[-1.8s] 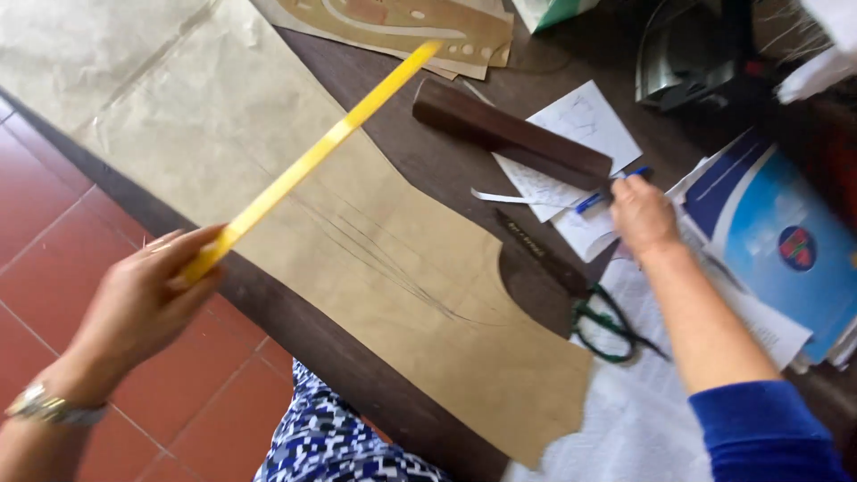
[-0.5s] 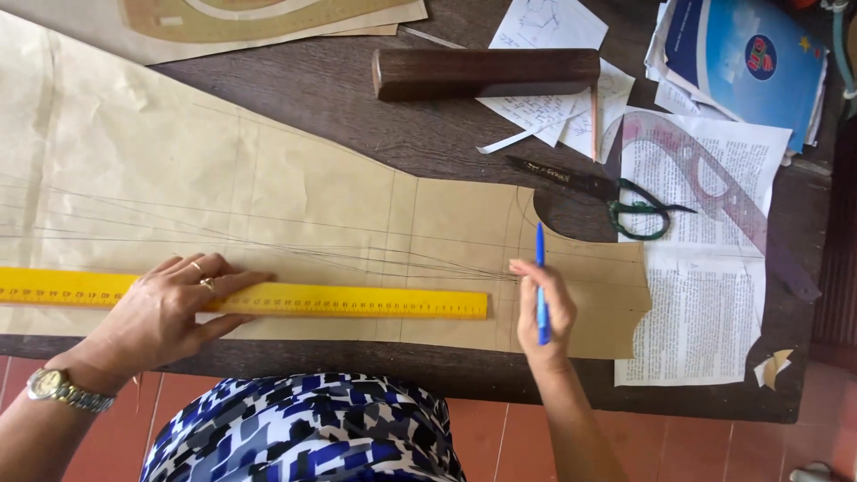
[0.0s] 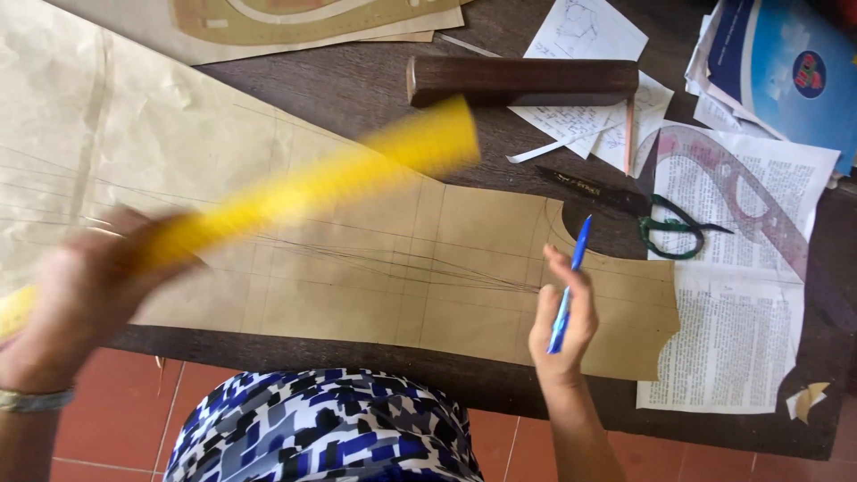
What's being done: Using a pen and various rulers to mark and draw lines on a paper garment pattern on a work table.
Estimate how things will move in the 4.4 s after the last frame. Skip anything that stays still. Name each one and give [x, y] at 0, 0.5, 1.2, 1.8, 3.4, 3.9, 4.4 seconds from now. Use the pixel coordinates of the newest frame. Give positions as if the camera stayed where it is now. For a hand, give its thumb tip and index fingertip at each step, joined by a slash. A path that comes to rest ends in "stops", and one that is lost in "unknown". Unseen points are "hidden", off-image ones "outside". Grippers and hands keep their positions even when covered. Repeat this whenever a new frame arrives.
yellow straight ruler: [241, 217] [176, 219] [204, 269] hidden [204, 83] stops
blue ballpoint pen: [570, 284] [409, 251] [456, 291] [748, 180] hidden [486, 180] [724, 203]
clear pink French curve ruler: [753, 212] [753, 212] [753, 212] [753, 212] hidden [439, 151] [484, 231]
left hand: [194, 267]/[184, 214] [205, 231]/[199, 231] [308, 305]/[324, 265] unknown
right hand: [555, 287]/[554, 266] [351, 289]/[378, 232] [427, 315]/[427, 288] [697, 194]/[723, 166] unknown

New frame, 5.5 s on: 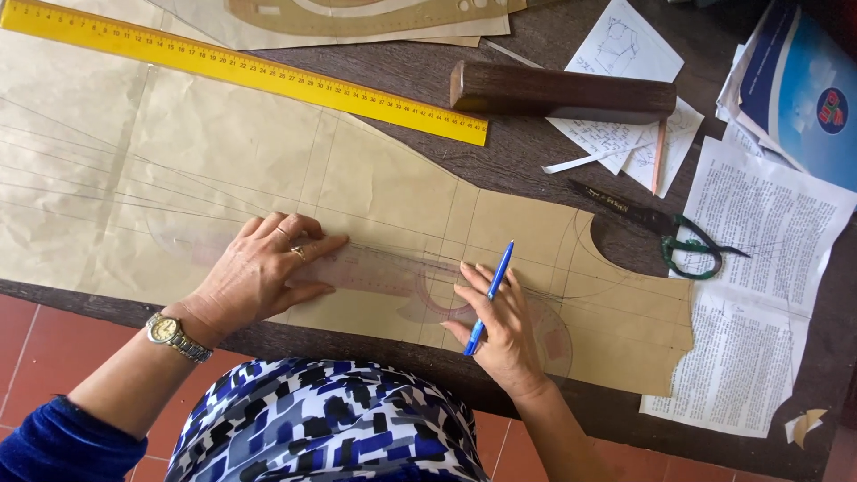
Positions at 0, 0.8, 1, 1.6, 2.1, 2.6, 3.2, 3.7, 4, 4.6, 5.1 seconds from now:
blue ballpoint pen: [490, 297] [500, 298] [500, 299] [503, 296] [602, 261] [601, 263] [592, 267] [582, 265] [576, 263] [565, 262] [563, 264]
left hand: [333, 290]/[340, 242] [303, 284]/[304, 249] [305, 284]/[305, 253] stops
right hand: [441, 326]/[454, 288] [449, 318]/[461, 288] [451, 316]/[461, 289] [473, 301]/[467, 285] [619, 258]/[581, 235] [586, 251]/[585, 234] [581, 253]/[572, 238] [576, 251]/[561, 237] [570, 249]/[556, 238] [549, 250]/[543, 237] [547, 251]/[541, 238]

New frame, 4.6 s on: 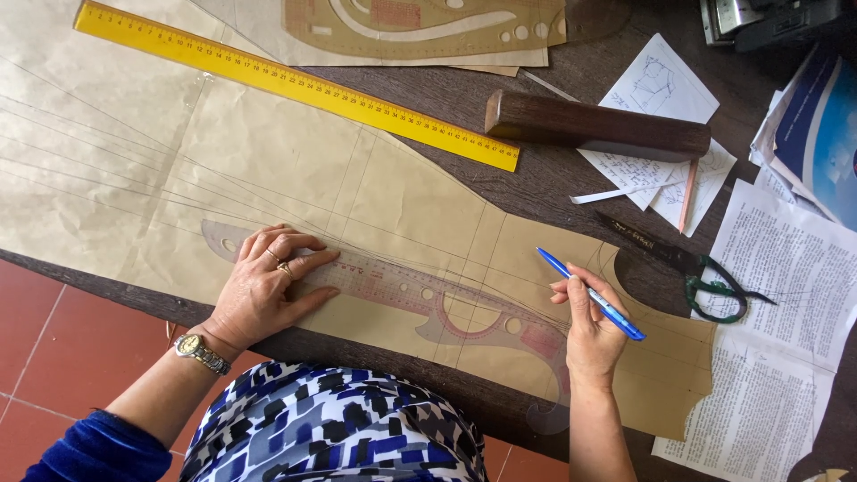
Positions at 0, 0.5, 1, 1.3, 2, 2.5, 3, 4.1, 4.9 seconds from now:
blue ballpoint pen: [589, 293] [587, 294] [585, 294] [584, 294] [590, 298] [633, 321] [652, 373] [566, 240] [552, 239]
clear pink French curve ruler: [400, 288] [400, 287] [400, 286] [400, 287] [406, 290] [408, 240] [430, 254] [365, 296] [366, 284]
left hand: [336, 290]/[333, 256] [336, 290]/[333, 256] [335, 288]/[334, 255] [337, 288]/[334, 254] [341, 285]/[336, 257] [381, 186]/[367, 190] [412, 184]/[388, 199] [337, 318]/[339, 267] [338, 290]/[356, 261]
right hand: [574, 279]/[569, 265] [572, 280]/[567, 267] [569, 280]/[565, 266] [569, 281]/[565, 267] [576, 283]/[573, 271] [629, 302]/[617, 290] [601, 374]/[616, 340] [557, 242]/[538, 219] [538, 238]/[525, 219]

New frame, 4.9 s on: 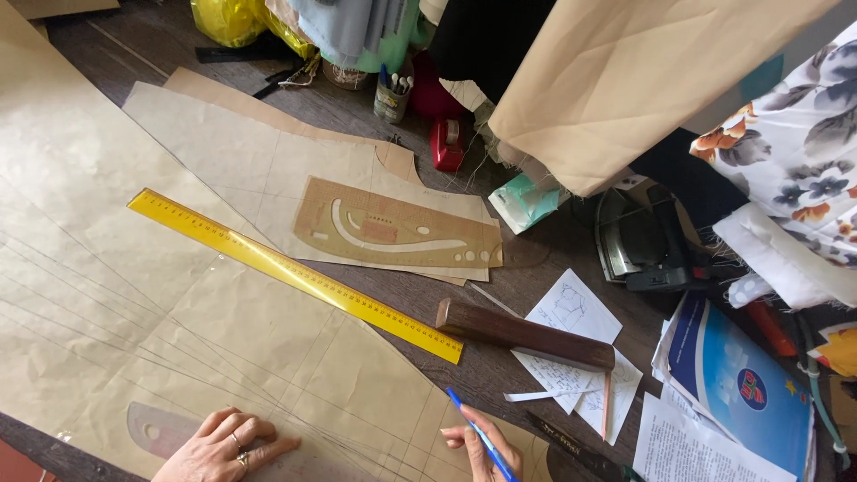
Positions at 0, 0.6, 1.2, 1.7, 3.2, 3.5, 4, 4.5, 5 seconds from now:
blue ballpoint pen: [482, 436] [479, 434] [477, 432] [466, 436] [442, 455] [446, 453] [448, 449] [532, 436] [553, 439]
clear pink French curve ruler: [301, 463] [303, 471] [306, 472] outside [305, 431] [308, 429] [310, 425] [417, 353] [452, 349]
left hand: [271, 467]/[298, 436] outside/[294, 436] outside/[295, 437] outside/[293, 439] [271, 450]/[292, 394] [271, 445]/[289, 391] [298, 445]/[316, 389] [360, 267]/[379, 244] [356, 222]/[373, 214]
right hand: [470, 434]/[460, 413] [469, 429]/[455, 415] [466, 427]/[454, 413] [456, 435]/[449, 416] outside/[418, 466] outside/[425, 464] [430, 480]/[428, 458] [500, 452]/[513, 419] [523, 441]/[538, 413]

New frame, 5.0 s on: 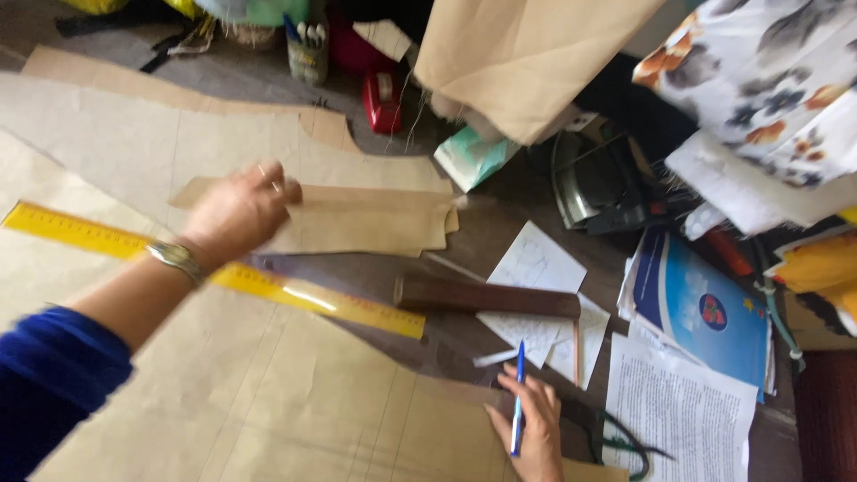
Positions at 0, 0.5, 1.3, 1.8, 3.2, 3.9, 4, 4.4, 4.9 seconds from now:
blue ballpoint pen: [518, 399] [584, 411] [458, 444] [458, 439] [471, 449] stops
translucent amber curve template ruler: [328, 208] [308, 297] outside [240, 461] [237, 466] [241, 463] [242, 463] [257, 459] [251, 467]
right hand: [490, 405]/[502, 376] [586, 406]/[566, 382] [422, 445]/[434, 437] [426, 429]/[438, 432] [454, 442]/[449, 433] [457, 441]/[452, 431] stops

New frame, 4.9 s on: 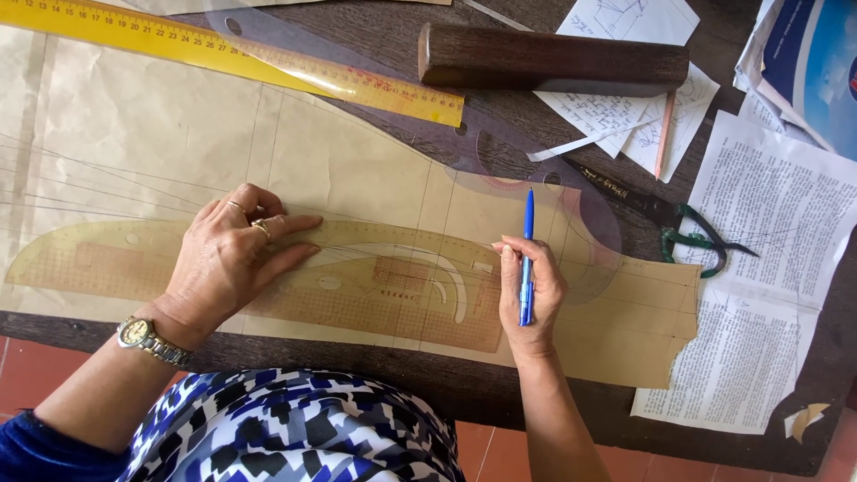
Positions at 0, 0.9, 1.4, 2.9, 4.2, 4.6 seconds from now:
blue ballpoint pen: [526, 257] [527, 257] [527, 259] [531, 260] [513, 272] [521, 273]
translucent amber curve template ruler: [274, 278] [270, 285] [270, 288] [297, 263] [290, 269] [297, 272]
left hand: [312, 249]/[314, 223] [308, 253]/[312, 227] [305, 255]/[306, 231] [343, 239]/[345, 219] [328, 248]/[340, 217] [337, 248]/[348, 217]
right hand: [509, 250]/[504, 241] [508, 249]/[504, 240] [506, 251]/[502, 241] [510, 253]/[505, 243] [484, 270]/[485, 259] [494, 268]/[490, 261]

